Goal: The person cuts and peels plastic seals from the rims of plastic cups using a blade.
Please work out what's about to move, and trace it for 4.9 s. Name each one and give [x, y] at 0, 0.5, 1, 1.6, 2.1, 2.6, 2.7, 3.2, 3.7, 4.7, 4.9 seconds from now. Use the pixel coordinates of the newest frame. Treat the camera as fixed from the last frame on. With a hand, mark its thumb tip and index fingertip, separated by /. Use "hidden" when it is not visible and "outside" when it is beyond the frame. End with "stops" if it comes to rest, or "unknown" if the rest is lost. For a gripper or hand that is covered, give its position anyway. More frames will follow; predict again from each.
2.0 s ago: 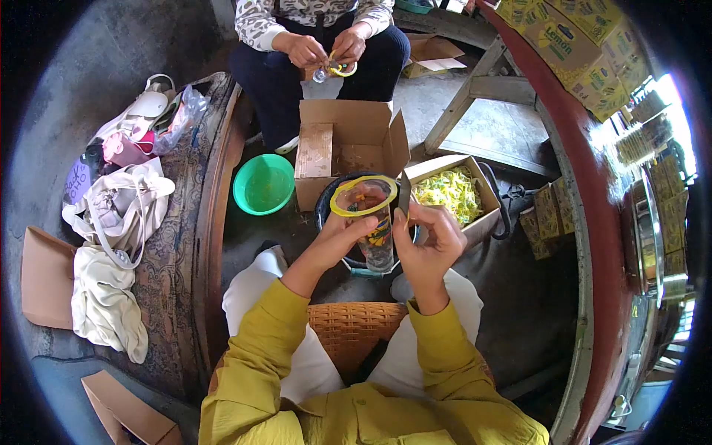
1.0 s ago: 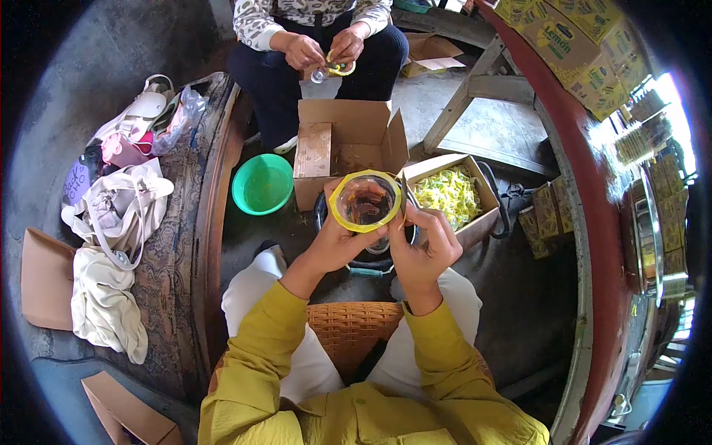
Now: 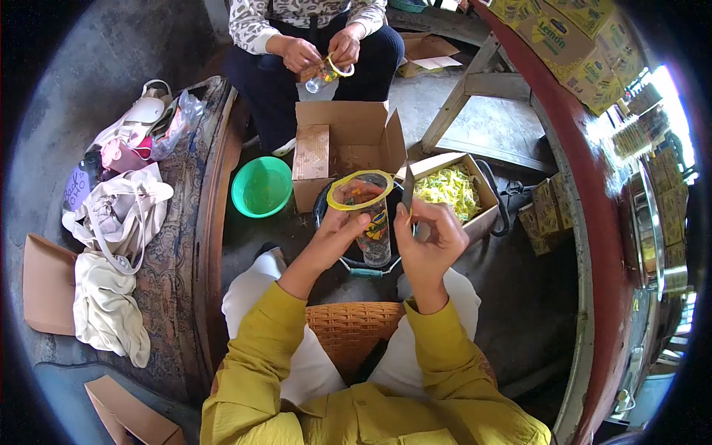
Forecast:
left hand: [365, 214]/[366, 182] [377, 221]/[363, 182] [384, 227]/[373, 184] [373, 218]/[371, 177] [381, 226]/[371, 185] [368, 227]/[371, 188] [364, 226]/[368, 187] [374, 231]/[370, 190] [365, 244]/[372, 200] [373, 232]/[368, 189] [374, 237]/[370, 192]

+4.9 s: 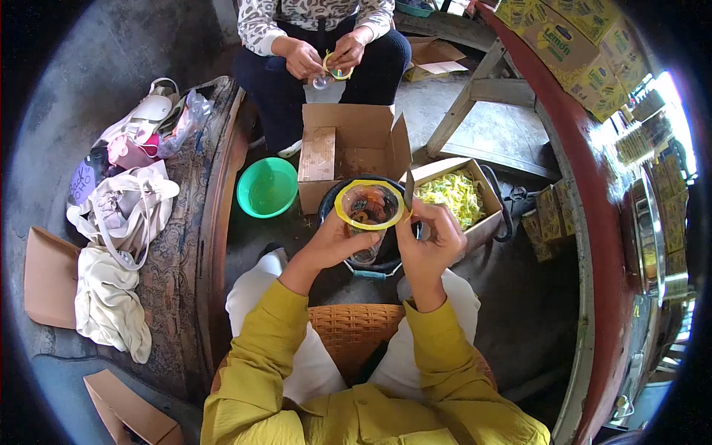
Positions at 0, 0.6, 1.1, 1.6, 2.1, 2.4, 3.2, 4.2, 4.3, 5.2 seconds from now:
clear plastic cup with yellow rim: [367, 216] [362, 205] [370, 208] [372, 211] [375, 214] [371, 209] [364, 200] [371, 206] [373, 209] [371, 214]
left hand: [379, 238]/[376, 195] [374, 218]/[357, 177] [385, 222]/[361, 180] [386, 228]/[367, 184] [388, 233]/[373, 193] [378, 223]/[366, 178] [384, 220]/[366, 177] [383, 230]/[376, 188] [385, 233]/[378, 190] [389, 240]/[372, 187]

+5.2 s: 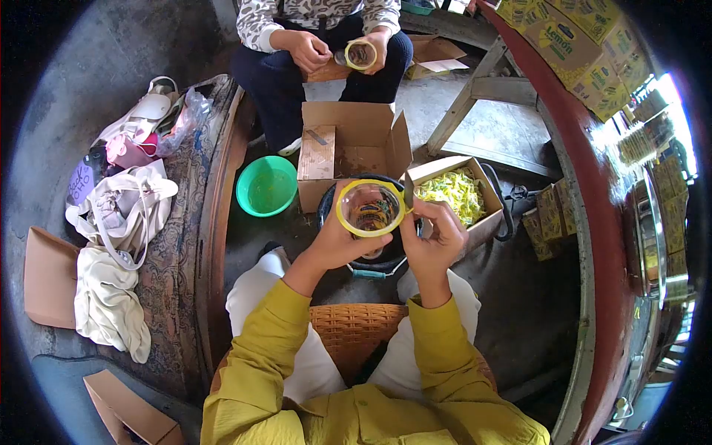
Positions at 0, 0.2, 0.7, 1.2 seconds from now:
left hand: [389, 241]/[371, 186] [381, 227]/[370, 181] [378, 226]/[368, 181] [375, 232]/[369, 186]

